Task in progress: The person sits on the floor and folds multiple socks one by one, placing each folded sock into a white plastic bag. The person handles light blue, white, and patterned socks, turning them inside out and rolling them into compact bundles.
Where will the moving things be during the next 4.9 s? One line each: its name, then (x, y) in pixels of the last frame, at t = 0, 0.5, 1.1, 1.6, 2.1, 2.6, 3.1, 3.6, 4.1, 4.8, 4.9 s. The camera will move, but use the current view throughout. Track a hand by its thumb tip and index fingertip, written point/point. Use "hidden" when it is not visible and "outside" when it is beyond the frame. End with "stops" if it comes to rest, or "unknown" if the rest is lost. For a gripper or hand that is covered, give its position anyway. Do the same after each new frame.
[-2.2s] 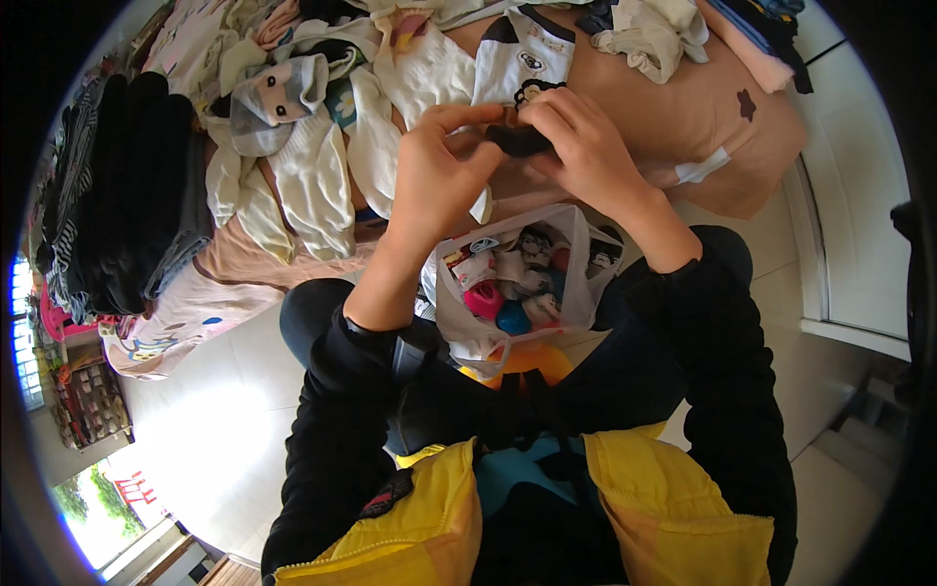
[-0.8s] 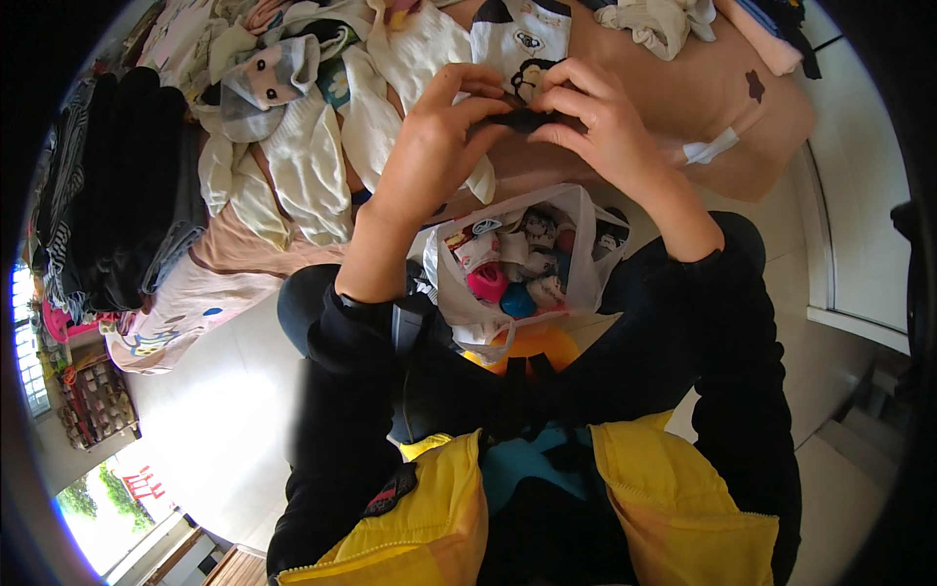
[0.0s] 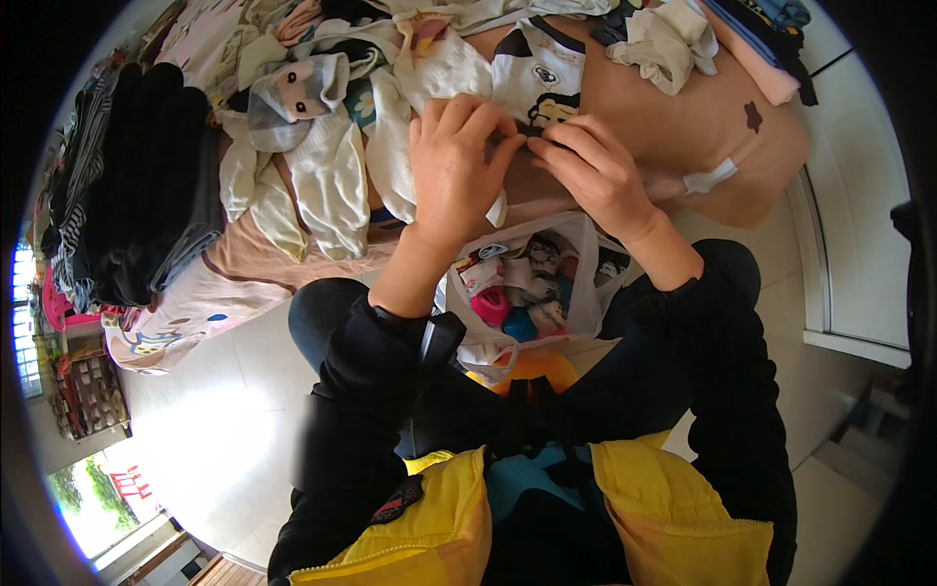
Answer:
black and white monkey sock: (537, 82) (537, 80) (537, 82) (544, 79) (547, 181) (587, 314) (591, 346) (608, 310) (721, 236) (662, 221) (660, 216)
black and white monkey sock: (534, 88) (535, 85) (534, 87) (536, 83) (530, 177) (573, 294) (563, 330) (568, 315) (690, 220) (610, 201) (605, 202)
left hand: (513, 140)/(505, 129) (514, 136)/(517, 128) (506, 151)/(514, 125) (485, 146)/(505, 116) (454, 143)/(458, 112) (574, 317)/(560, 277) (571, 330)/(591, 281) (601, 329)/(598, 286) (704, 252)/(696, 212) (637, 230)/(640, 204) (634, 226)/(634, 205)
right hand: (548, 158)/(540, 141) (555, 155)/(541, 136) (540, 146)/(542, 123) (543, 139)/(541, 118) (592, 215)/(579, 166) (565, 348)/(589, 293) (592, 344)/(595, 323) (591, 332)/(608, 315) (723, 238)/(746, 237) (675, 238)/(678, 231) (674, 232)/(676, 223)

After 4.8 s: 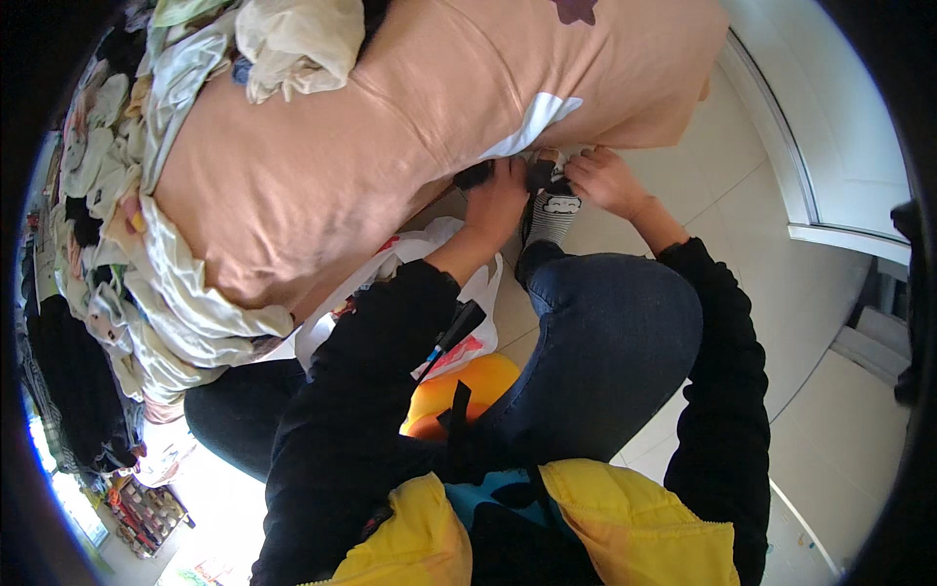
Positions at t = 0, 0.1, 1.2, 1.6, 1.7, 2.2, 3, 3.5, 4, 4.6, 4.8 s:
black and white monkey sock: (549, 173) (550, 163) (543, 203) (546, 192) (546, 187) (544, 221) (545, 209) (416, 459) hidden hidden hidden
black and white monkey sock: (474, 176) (475, 174) (494, 224) (504, 238) (509, 250) (531, 313) (448, 337) (285, 381) (192, 399) (203, 466) (209, 466)
left hand: (521, 195)/(513, 163) (521, 187)/(513, 162) (514, 232)/(510, 232) (524, 249)/(522, 245) (531, 248)/(530, 246) (531, 293)/(526, 288) (539, 284)/(536, 279) (292, 345)/(290, 329) (180, 399)/(168, 364) (191, 471)/(181, 461) (201, 473)/(191, 468)
right hand: (574, 186)/(574, 177) (574, 176)/(573, 165) (556, 246)/(555, 238) (533, 193)/(538, 192) (530, 178)/(536, 176) (523, 230)/(529, 230) (605, 225)/(613, 236) (275, 407)/(289, 390) (190, 414)/(174, 388) (204, 473)/(187, 453) (207, 465)/(192, 450)

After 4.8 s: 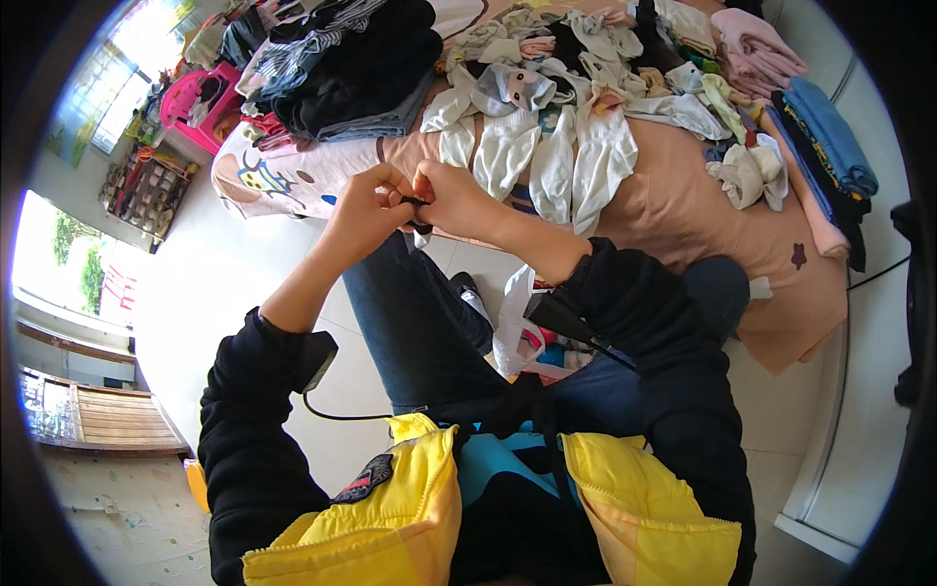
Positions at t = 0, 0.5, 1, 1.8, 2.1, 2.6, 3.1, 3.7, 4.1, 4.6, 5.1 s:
black and white monkey sock: (417, 217) (373, 182) (374, 225) (441, 268) (440, 268) (442, 273) (459, 273) (458, 266) (459, 268) (457, 267) (448, 259)
left hand: (408, 208)/(406, 196) (353, 188)/(344, 176) (361, 232)/(360, 232) (439, 300)/(437, 293) (444, 305)/(442, 299) (459, 307)/(458, 300) (453, 312)/(453, 306) (443, 309)/(443, 303) (444, 302)/(444, 297) (439, 295)/(440, 291) (312, 225)/(315, 221)
right hand: (413, 215)/(422, 195) (391, 172)/(395, 160) (385, 228)/(390, 226) (468, 283)/(461, 279) (459, 282)/(455, 278) (454, 284)/(455, 277) (479, 298)/(481, 298) (468, 304)/(475, 310) (481, 300)/(485, 299) (478, 298)/(480, 290) (486, 307)/(494, 306)

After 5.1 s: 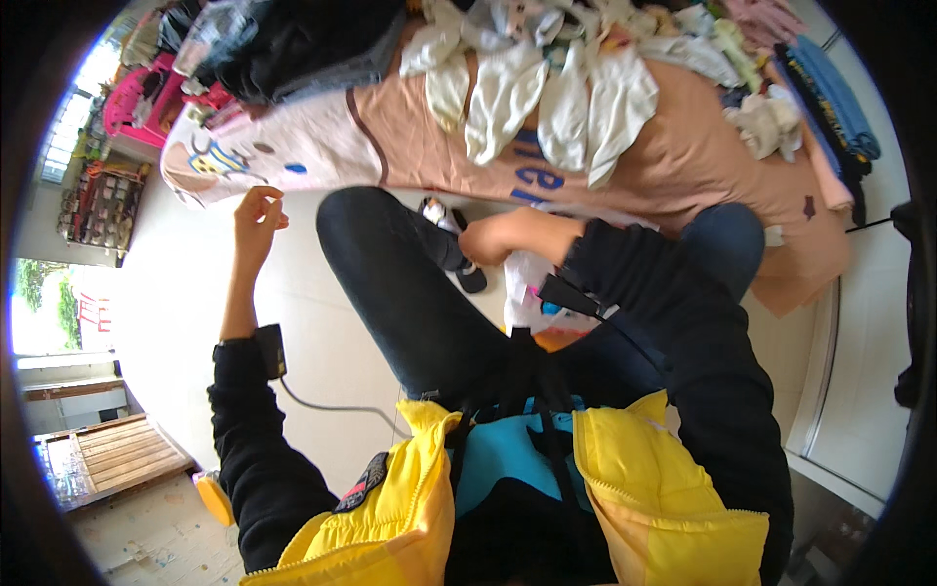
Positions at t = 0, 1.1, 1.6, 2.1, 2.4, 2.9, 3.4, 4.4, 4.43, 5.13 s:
blue-grey dotted sock with a face: (524, 18) (505, 24) (611, 78) (625, 74) (632, 97) (645, 98) (630, 89) (631, 77) (628, 81) (637, 85)
white and pale blue sock: hidden (694, 21) (694, 21) (694, 21) (694, 21) (694, 21) (694, 36) (653, 77) (651, 79) (603, 83)
left hand: (279, 202)/(281, 197) (524, 45)/(516, 40) (603, 118)/(600, 99) (599, 84)/(565, 53) (591, 79)/(569, 50) (594, 86)/(584, 71) (573, 74)/(553, 55) (627, 100)/(605, 40) (627, 98)/(606, 43) (584, 72)/(585, 57)
right hand: (486, 264)/(494, 262) (598, 111)/(607, 107) (644, 82)/(639, 81) (656, 111)/(648, 88) (670, 124)/(656, 112) (697, 43)/(699, 35) (690, 51)/(710, 42) (655, 37)/(646, 41) (652, 38)/(642, 42) (631, 78)/(611, 70)

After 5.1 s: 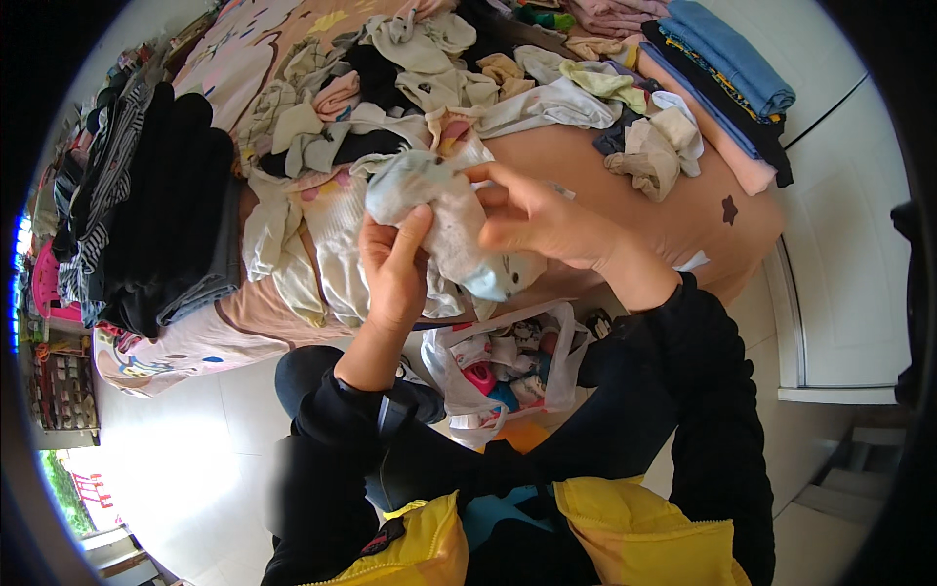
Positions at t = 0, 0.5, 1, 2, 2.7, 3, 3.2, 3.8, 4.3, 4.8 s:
blue-grey dotted sock with a face: (481, 224) (493, 208) (522, 175) hidden (532, 195) stops
white and pale blue sock: (447, 220) (562, 138) hidden hidden hidden hidden hidden hidden hidden hidden
pink patterned sock: (337, 95) (337, 95) (337, 95) (324, 106) (473, 45) (543, 89) (561, 80) (552, 99) (539, 126) (539, 126)
blue-grey dotted sock with a face: hidden hidden hidden hidden (385, 103) (430, 125) (430, 125) (452, 108) (414, 180) (476, 186)
left hand: (422, 211)/(419, 185) (434, 214)/(415, 193) (444, 217)/(410, 184) (484, 234)/(476, 193) (427, 188)/(377, 150) (436, 192)/(393, 147) (447, 196)/(430, 160) (438, 201)/(417, 154) (376, 180)/(382, 164) (416, 266)/(437, 256)
right hand: (476, 204)/(455, 186) (562, 141)/(573, 105) (573, 167)/(566, 146) (353, 118)/(339, 87) (458, 53)/(463, 48) (527, 84)/(538, 76) (557, 66)/(569, 55) (478, 105)/(480, 94) (460, 196)/(464, 175) (555, 101)/(550, 99)

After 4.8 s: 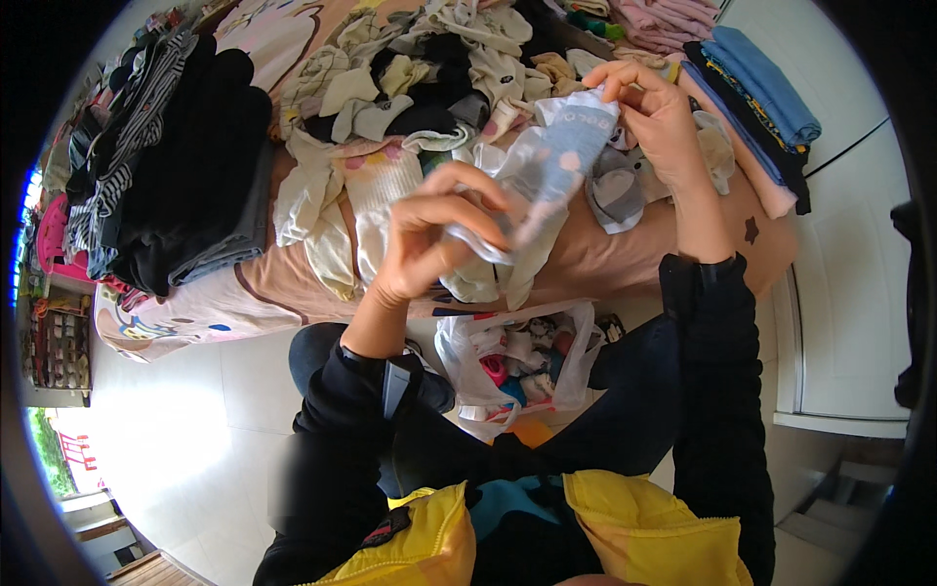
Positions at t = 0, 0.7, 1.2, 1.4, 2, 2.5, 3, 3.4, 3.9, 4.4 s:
blue-grey dotted sock with a face: (615, 190) (615, 190) (645, 140) (630, 136) (521, 178) (591, 133) (577, 179) (510, 196) (527, 203) (548, 199)
blue-grey dotted sock with a face: (545, 173) (505, 225) (498, 214) (506, 222) (503, 239) (499, 216) (499, 210) (480, 240) (488, 235) (493, 236)
left hand: (467, 245)/(490, 237) (472, 175)/(459, 181) (478, 173)/(459, 134) (486, 172)/(503, 148) (478, 168)/(492, 168) (487, 184)/(462, 133) (481, 174)/(455, 132) (471, 173)/(477, 142) (443, 157)/(472, 140) (459, 161)/(482, 135)
right hand: (609, 106)/(607, 103) (627, 219)/(624, 187) (711, 98)/(685, 83) (709, 97)/(677, 75) (635, 137)/(638, 106) (614, 125)/(601, 114) (583, 144)/(571, 143) (519, 158)/(505, 156) (531, 141)/(515, 142) (555, 140)/(557, 129)

